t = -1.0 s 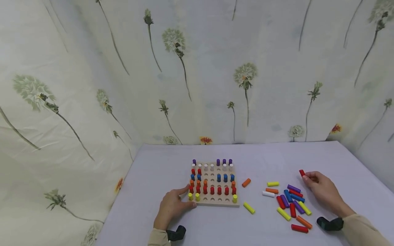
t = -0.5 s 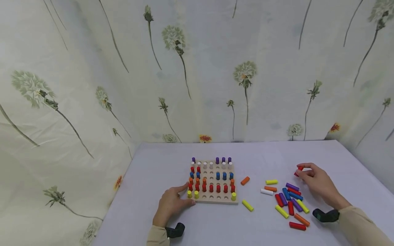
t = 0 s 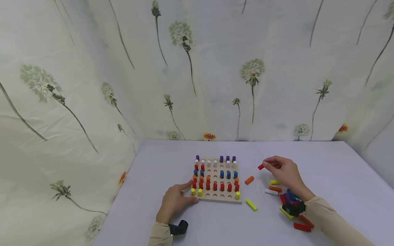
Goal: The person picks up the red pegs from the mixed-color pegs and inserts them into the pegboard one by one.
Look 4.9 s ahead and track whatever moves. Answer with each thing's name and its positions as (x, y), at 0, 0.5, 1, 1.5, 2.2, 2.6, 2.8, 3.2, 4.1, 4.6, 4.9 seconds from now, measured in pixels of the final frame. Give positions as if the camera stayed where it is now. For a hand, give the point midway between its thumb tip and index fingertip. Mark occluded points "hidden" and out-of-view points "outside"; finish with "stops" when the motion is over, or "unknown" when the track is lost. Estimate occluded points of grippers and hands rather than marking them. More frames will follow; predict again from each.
red peg: (262, 166) (234, 166) (224, 162) (215, 165) (209, 169) stops
right hand: (268, 162) (242, 163) (232, 158) (222, 160) (216, 164) (213, 166) (217, 164) (217, 165) (214, 166) (216, 165) (231, 168)

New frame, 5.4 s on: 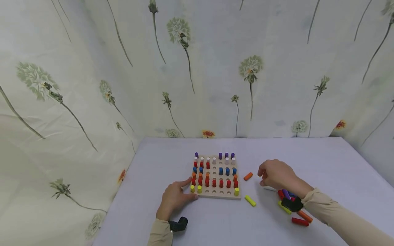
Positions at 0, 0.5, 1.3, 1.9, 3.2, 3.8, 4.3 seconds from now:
red peg: (281, 195) (281, 195) (279, 200) (265, 181) (233, 159) (223, 157) (218, 160)
right hand: (265, 179) (283, 189) (275, 192) (265, 176) (242, 155) (232, 152) (225, 156)

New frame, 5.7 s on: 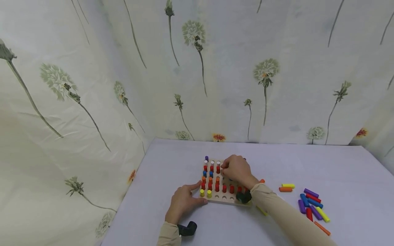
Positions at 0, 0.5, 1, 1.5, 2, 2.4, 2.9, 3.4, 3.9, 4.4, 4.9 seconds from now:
red peg: (309, 215) (309, 215) (309, 215) (309, 215) (310, 218) (308, 216) (310, 216) (308, 214) (291, 200) (272, 186) (252, 180)
right hand: (229, 169) (235, 163) (283, 189) (311, 204) (309, 209) (305, 212) (306, 213) (307, 205) (294, 193) (279, 180) (261, 174)

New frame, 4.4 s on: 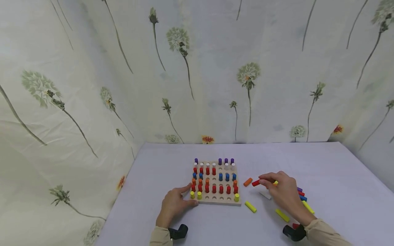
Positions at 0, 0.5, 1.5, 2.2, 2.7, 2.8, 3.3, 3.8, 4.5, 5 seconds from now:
red peg: (257, 182) (239, 178) (225, 166) (221, 170) stops
right hand: (265, 177) (248, 172) (231, 162) (227, 168) (224, 170) (224, 170) (224, 169) (226, 168) (262, 182) (296, 207)

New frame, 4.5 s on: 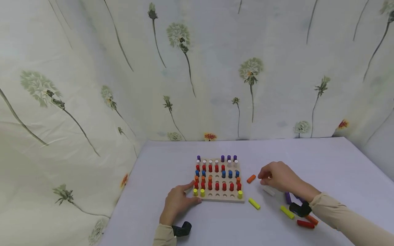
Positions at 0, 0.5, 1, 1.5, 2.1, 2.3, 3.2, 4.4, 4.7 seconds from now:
red peg: (305, 224) (305, 224) (303, 224) (299, 220) (282, 196) (276, 195) (241, 166) (232, 167) (231, 167)
right hand: (265, 180) (301, 204) (301, 217) (299, 220) (283, 195) (278, 189) (248, 161) (239, 163) (237, 164)

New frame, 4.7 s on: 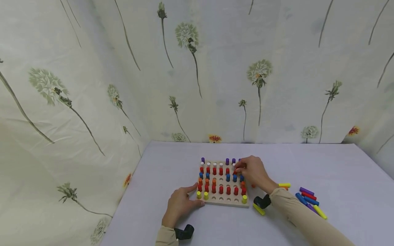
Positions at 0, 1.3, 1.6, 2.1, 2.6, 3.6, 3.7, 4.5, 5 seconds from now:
blue peg: (311, 201) (311, 201) (311, 201) (311, 201) (311, 201) (301, 185) (300, 184) (278, 178) (264, 175)
right hand: (242, 167) (243, 167) (268, 172) (311, 189) (313, 197) (302, 181) (301, 181) (280, 173) (269, 172)

